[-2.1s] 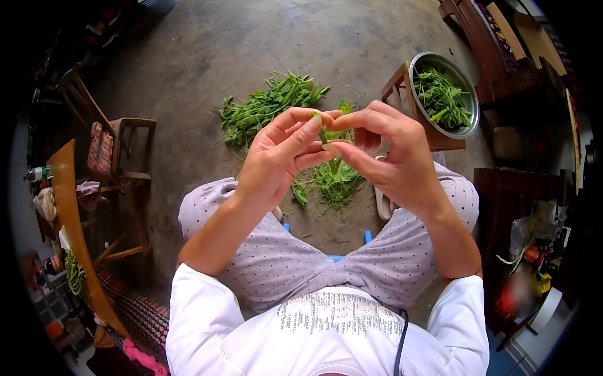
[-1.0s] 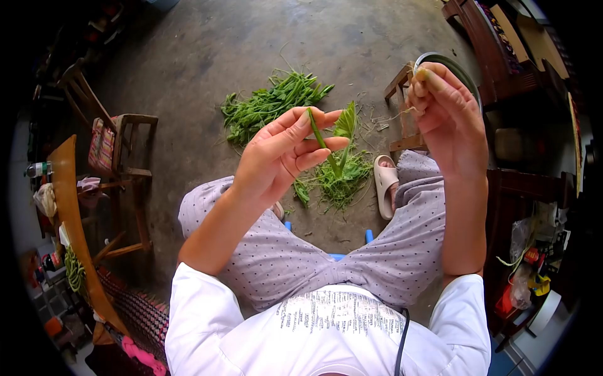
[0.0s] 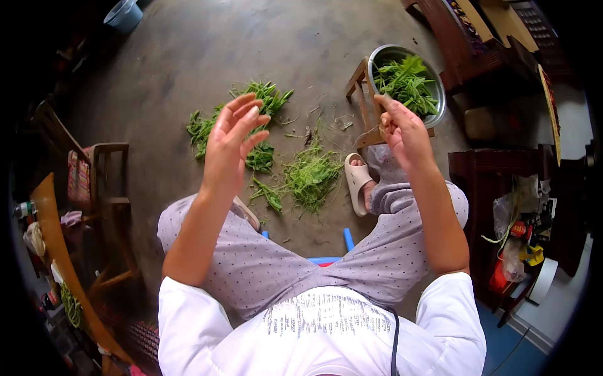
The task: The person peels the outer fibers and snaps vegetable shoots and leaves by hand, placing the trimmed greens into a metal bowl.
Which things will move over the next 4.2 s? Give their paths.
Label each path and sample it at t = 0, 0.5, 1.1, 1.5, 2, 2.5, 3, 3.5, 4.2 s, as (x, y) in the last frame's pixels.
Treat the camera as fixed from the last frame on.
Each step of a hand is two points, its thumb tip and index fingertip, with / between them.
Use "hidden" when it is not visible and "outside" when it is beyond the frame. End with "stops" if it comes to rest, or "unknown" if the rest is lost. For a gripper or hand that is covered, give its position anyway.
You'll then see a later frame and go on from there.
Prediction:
long green shoot with leaves and tendrils: hidden hidden (256, 97) (295, 117) (279, 155) (250, 115) (255, 116) (263, 129) (239, 133)
left hand: (253, 109)/(252, 94) (237, 122)/(235, 116) (246, 115)/(243, 112) (264, 154)/(263, 144) (260, 208)/(257, 173) (250, 136)/(249, 118) (244, 129)/(246, 108) (260, 132)/(265, 108) (213, 106)/(227, 102)
right hand: (387, 101)/(377, 98) (323, 172)/(311, 159) (320, 153)/(320, 146) (319, 79)/(302, 95) (360, 116)/(301, 68) (298, 92)/(314, 109) (268, 112)/(264, 120) (274, 112)/(275, 124) (268, 157)/(277, 161)

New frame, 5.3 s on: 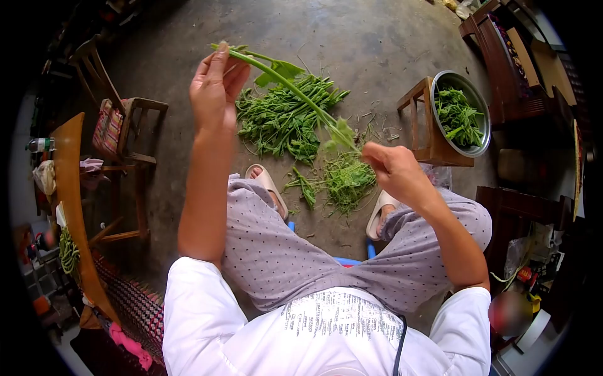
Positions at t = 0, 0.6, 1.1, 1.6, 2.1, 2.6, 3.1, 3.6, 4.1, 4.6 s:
long green shoot with leaves and tendrils: (292, 89) (346, 120) (374, 125) (371, 122) (359, 129) (348, 123) (318, 96) (271, 72) (330, 123) (333, 136)
left hand: (224, 51)/(228, 48) (338, 102)/(343, 88) (363, 136)/(367, 121) (358, 131)/(363, 115) (351, 118)/(354, 103) (330, 106)/(336, 90) (296, 86)/(298, 63) (249, 66)/(249, 47) (314, 90)/(330, 86) (315, 103)/(332, 99)
right hand: (373, 164)/(368, 158) (392, 133)/(391, 127) (391, 127)/(387, 125) (389, 120)/(383, 123) (385, 112)/(376, 115) (385, 115)/(380, 117) (455, 100)/(441, 91) (535, 123)/(529, 120) (443, 115)/(431, 103) (393, 136)/(386, 131)

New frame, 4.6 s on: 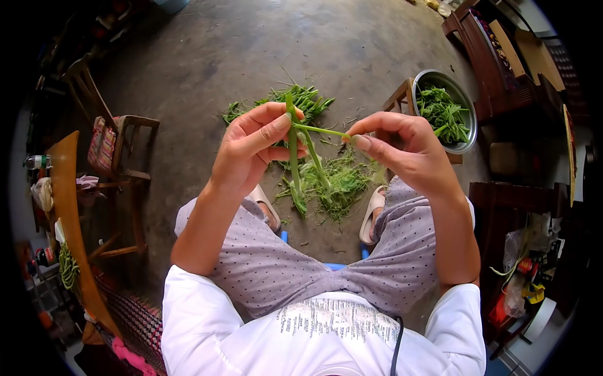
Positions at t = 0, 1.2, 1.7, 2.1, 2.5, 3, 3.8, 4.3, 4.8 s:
long green shoot with leaves and tendrils: (298, 146) (323, 145) (321, 147) (324, 145) (322, 134) (324, 133) (326, 147) (317, 157) (282, 130)
left hand: (279, 117)/(296, 111) (306, 132)/(310, 118) (311, 138)/(313, 123) (318, 142)/(321, 120) (316, 142)/(318, 120) (317, 143)/(318, 124) (301, 119)/(311, 117) (279, 106)/(288, 106) (222, 89)/(232, 87)
right hand: (357, 141)/(351, 137) (338, 142)/(339, 127) (333, 146)/(336, 135) (334, 141)/(339, 130) (332, 141)/(337, 132) (329, 139)/(337, 132) (334, 139)/(334, 134) (341, 150)/(338, 141) (344, 158)/(347, 160)

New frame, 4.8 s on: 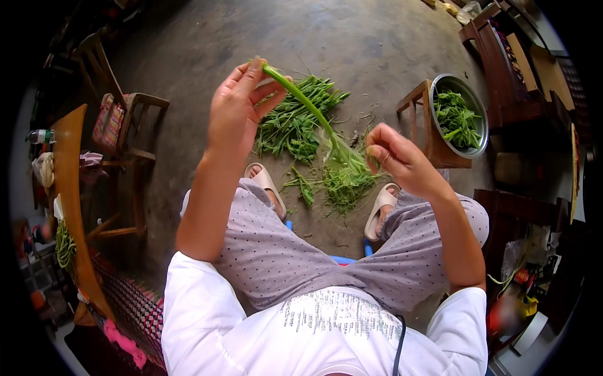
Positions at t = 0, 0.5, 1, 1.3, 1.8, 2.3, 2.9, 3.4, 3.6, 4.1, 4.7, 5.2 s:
long green shoot with leaves and tendrils: (314, 113) (270, 76) (353, 142) (364, 133) (361, 126) (346, 114) (346, 127) (342, 121) (341, 133) (311, 118) (337, 144) (350, 142)
left hand: (255, 64)/(265, 64) (251, 63)/(261, 52) (348, 124)/(353, 104) (356, 133)/(358, 114) (343, 126)/(355, 114) (325, 102)/(330, 92) (334, 108)/(341, 96) (306, 87)/(321, 84) (309, 89)/(325, 88) (253, 68)/(271, 64) (322, 108)/(327, 106) (337, 120)/(341, 112)
right hand: (372, 147)/(373, 150) (382, 173)/(386, 164) (379, 140)/(375, 131) (387, 126)/(383, 121) (382, 124)/(375, 125) (373, 123)/(369, 126) (362, 139)/(363, 137) (379, 133)/(375, 128) (386, 120)/(375, 112) (383, 174)/(379, 166) (361, 142)/(359, 132) (359, 133)/(357, 128)

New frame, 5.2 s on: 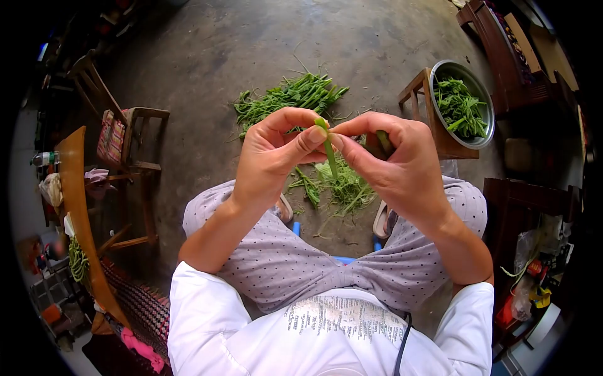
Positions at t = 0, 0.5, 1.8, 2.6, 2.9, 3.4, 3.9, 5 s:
long green shoot with leaves and tendrils: (330, 152) (327, 151) (308, 117) (256, 103) (266, 112) (295, 126) (308, 106) (330, 136)
left hand: (314, 130)/(320, 120) (310, 126)/(318, 116) (264, 92)/(291, 81) (228, 84)/(235, 68) (235, 89)/(243, 69) (282, 118)/(281, 86) (291, 133)/(289, 127) (320, 131)/(323, 114)
right hand: (339, 142)/(337, 136) (336, 136)/(339, 136) (332, 165)/(338, 159) (519, 154)/(508, 152) (406, 181)/(399, 154) (368, 147)/(357, 137) (346, 148)/(345, 139) (344, 143)/(346, 129)

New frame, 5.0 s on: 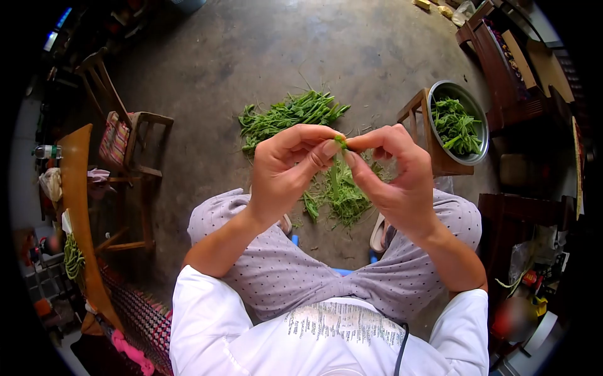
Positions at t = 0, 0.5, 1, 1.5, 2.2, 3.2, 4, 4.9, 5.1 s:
long green shoot with leaves and tendrils: (340, 152) (267, 140) (326, 163) (332, 165) (325, 170) (323, 155) (345, 152) (347, 154) (340, 152)
left hand: (332, 147)/(335, 133) (214, 90)/(227, 82) (338, 168)/(335, 142) (340, 166)/(339, 155) (315, 138)/(325, 137) (305, 125)/(317, 122) (321, 137)/(332, 128) (316, 134)/(328, 126) (301, 122)/(315, 119)
right hand: (352, 158)/(355, 146) (351, 168)/(353, 157) (353, 155)/(360, 139) (354, 158)/(353, 147) (371, 172)/(366, 163) (374, 159)/(370, 148) (340, 152)/(347, 142) (355, 152)/(357, 138) (364, 148)/(364, 142)

